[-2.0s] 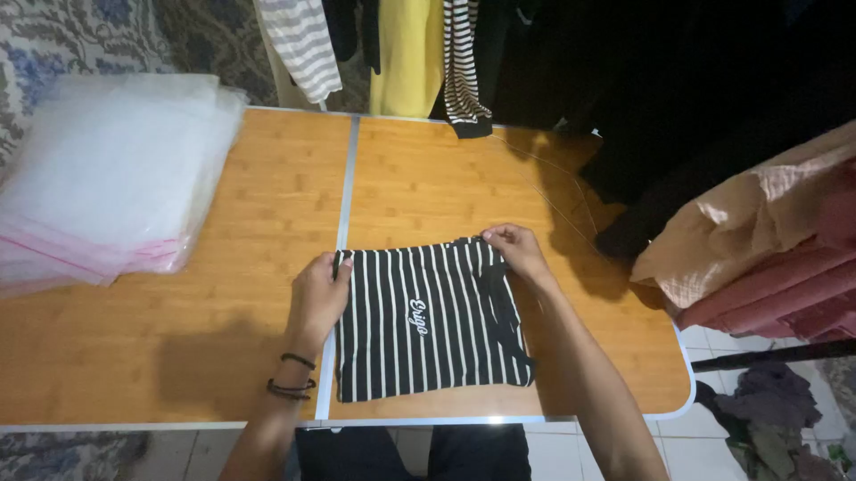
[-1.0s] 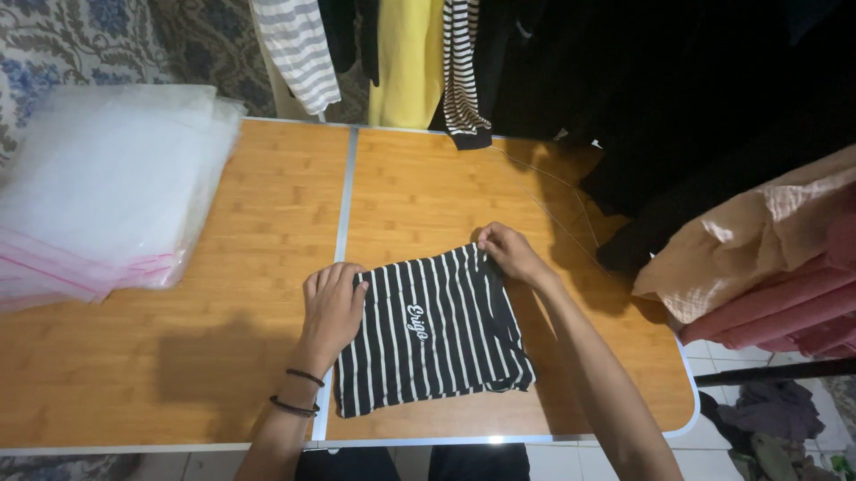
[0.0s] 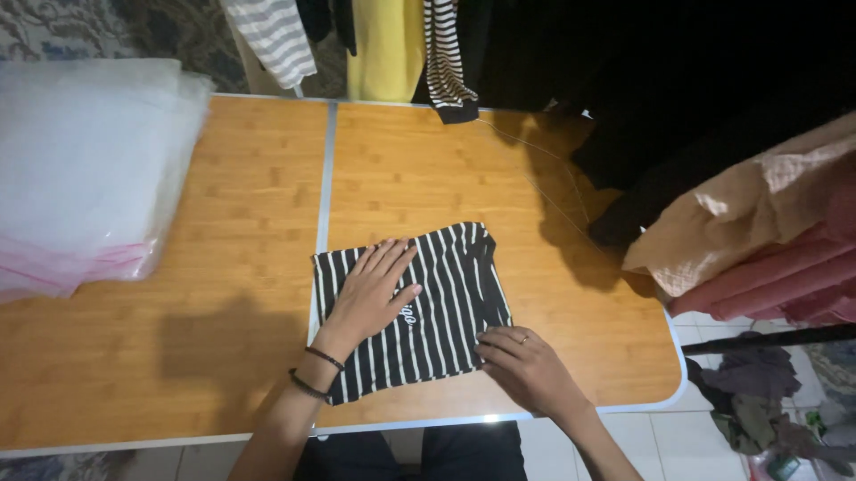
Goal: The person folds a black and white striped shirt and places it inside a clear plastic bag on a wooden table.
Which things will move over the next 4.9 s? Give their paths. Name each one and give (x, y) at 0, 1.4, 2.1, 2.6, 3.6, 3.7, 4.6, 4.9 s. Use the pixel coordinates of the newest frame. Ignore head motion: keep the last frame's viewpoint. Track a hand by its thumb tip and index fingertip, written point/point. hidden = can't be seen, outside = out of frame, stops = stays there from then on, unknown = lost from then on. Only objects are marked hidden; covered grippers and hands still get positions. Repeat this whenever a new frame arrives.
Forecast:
left hand: (418, 286)/(411, 248) (461, 241)/(450, 226) (453, 219)/(446, 230) (447, 218)/(442, 223) (444, 235)/(443, 220) (463, 259)/(459, 233) (97, 304)/(59, 273) (96, 291)/(85, 272)
right hand: (484, 373)/(480, 350) (485, 375)/(490, 366) (483, 370)/(491, 363) (486, 371)/(491, 362) (489, 374)/(498, 345) (483, 378)/(491, 342) (471, 375)/(483, 332) (469, 374)/(482, 332)

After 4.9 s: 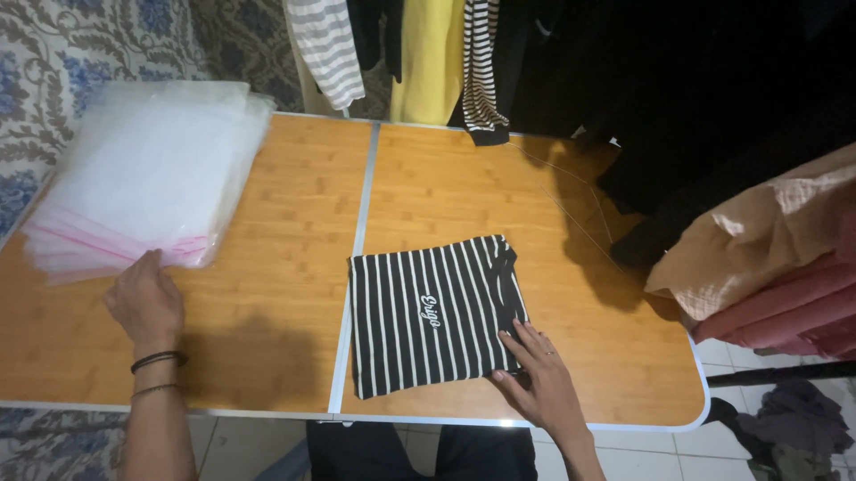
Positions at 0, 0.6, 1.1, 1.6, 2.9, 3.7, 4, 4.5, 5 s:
clear plastic bag: (158, 176) (264, 249) (309, 257) (306, 263) (318, 317) (326, 305) (332, 297) stops
left hand: (164, 273)/(156, 257) (330, 276)/(331, 268) (356, 321)/(352, 296) (305, 357)/(314, 334) (436, 321)/(416, 318) (411, 322)/(410, 314) (397, 315)/(396, 305) (399, 313)/(397, 307) (429, 319)/(414, 310)
right hand: (489, 372)/(503, 334) (492, 370)/(504, 334) (492, 374)/(503, 336) (490, 374)/(504, 337) (428, 316)/(422, 320) (419, 330)/(420, 325) (425, 331)/(426, 326) (427, 320)/(426, 326) (427, 317)/(422, 328)

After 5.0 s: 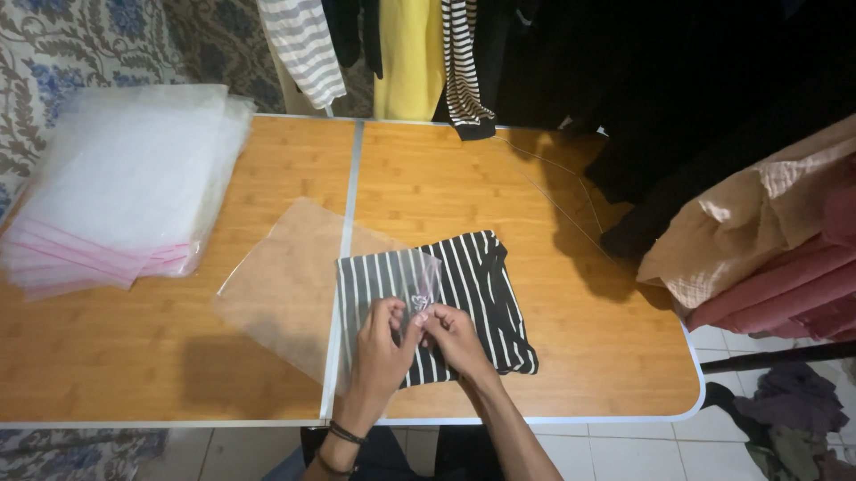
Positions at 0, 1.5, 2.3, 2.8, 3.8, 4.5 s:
clear plastic bag: (328, 297) (330, 284) (338, 267) (341, 294) (370, 301) (371, 316)
left hand: (421, 317)/(406, 309) (418, 322)/(407, 336) (318, 304)/(309, 324) (408, 347)/(395, 355) (465, 400)/(458, 385) (304, 318)/(277, 288)
right hand: (420, 316)/(415, 327) (417, 321)/(413, 332) (419, 321)/(419, 335) (426, 328)/(433, 316) (349, 372)/(336, 346) (354, 391)/(344, 331)

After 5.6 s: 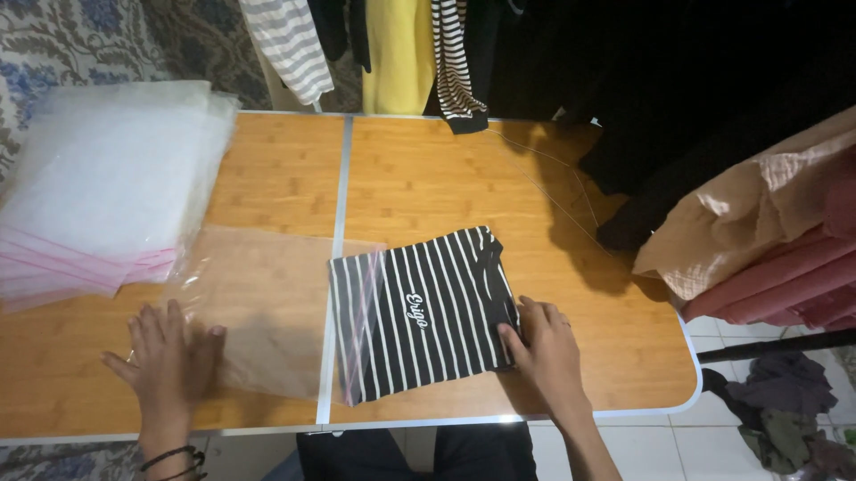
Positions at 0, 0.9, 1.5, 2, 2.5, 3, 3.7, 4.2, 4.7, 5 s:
black and white striped shirt: (423, 314) (449, 318) (510, 331) (511, 341) (506, 340) (475, 295) (518, 301) (510, 300) (508, 295) (507, 321)
left hand: (217, 329)/(170, 301) (403, 380)/(387, 339) (466, 423)/(451, 355) (424, 379)/(429, 364) (427, 360)/(430, 351) (407, 313)/(405, 283) (488, 336)/(483, 329) (510, 360)/(504, 345) (514, 383)/(508, 372) (474, 352)/(469, 310)
right hand: (501, 329)/(525, 301) (521, 337)/(524, 326) (585, 326)/(587, 309) (600, 323)/(599, 308) (609, 264)/(601, 250) (530, 224)/(525, 222) (596, 287)/(575, 302) (534, 295)/(534, 283) (536, 270)/(528, 260) (531, 289)/(522, 276)

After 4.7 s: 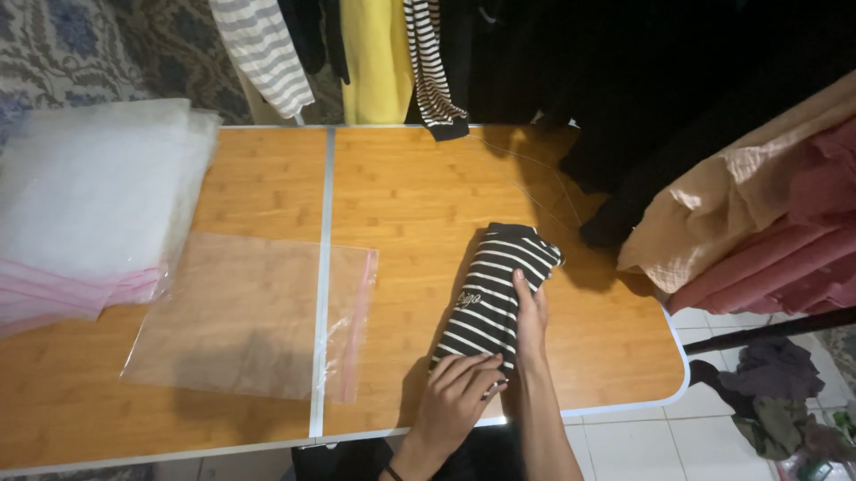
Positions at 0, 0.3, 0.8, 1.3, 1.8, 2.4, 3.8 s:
black and white striped shirt: (492, 298) (493, 324) (459, 337) (452, 349) (466, 350) (492, 398) (436, 401)
clear plastic bag: (255, 315) (255, 315) (255, 315) (255, 315) (255, 315) (250, 314) (376, 291)
left hand: (503, 386)/(496, 375) (460, 357)/(455, 315) (428, 365)/(422, 320) (417, 382)/(428, 339) (459, 391)/(475, 346) (376, 338)/(342, 304) (390, 360)/(395, 340)
right hand: (520, 272)/(513, 262) (516, 291)/(508, 278) (500, 358)/(489, 325) (490, 364)/(475, 328) (494, 327)/(483, 320) (525, 300)/(480, 301) (442, 361)/(427, 359)

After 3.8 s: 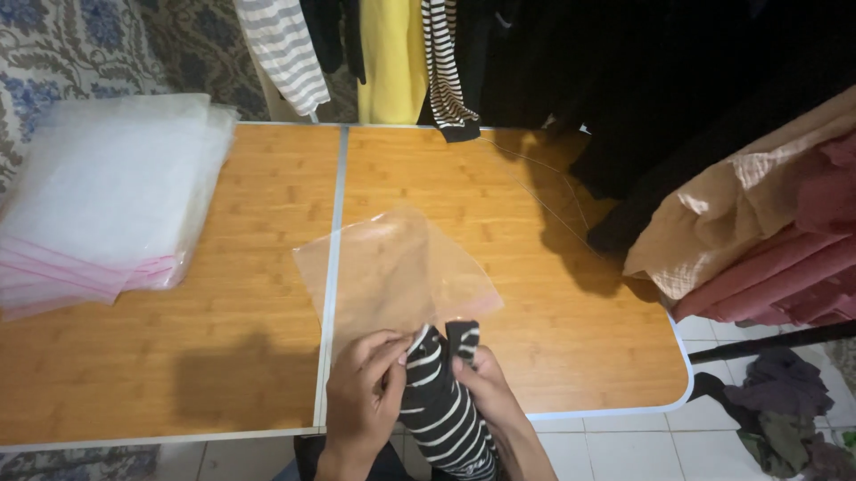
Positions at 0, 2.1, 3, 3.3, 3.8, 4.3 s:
black and white striped shirt: (444, 401) (479, 370) (463, 320) (420, 327) (416, 342) (426, 330)
clear plastic bag: (391, 287) (470, 290) (473, 313) (417, 323) (424, 342) (431, 331)
left hand: (400, 357)/(406, 338) (504, 442)/(414, 359) (442, 419)/(377, 346) (373, 357)/(415, 332) (374, 361)/(416, 327) (389, 353)/(424, 329)
right hand: (450, 362)/(436, 359) (519, 441)/(483, 424) (481, 295)/(486, 263) (395, 274)/(428, 231) (419, 312)/(421, 273) (425, 312)/(412, 284)

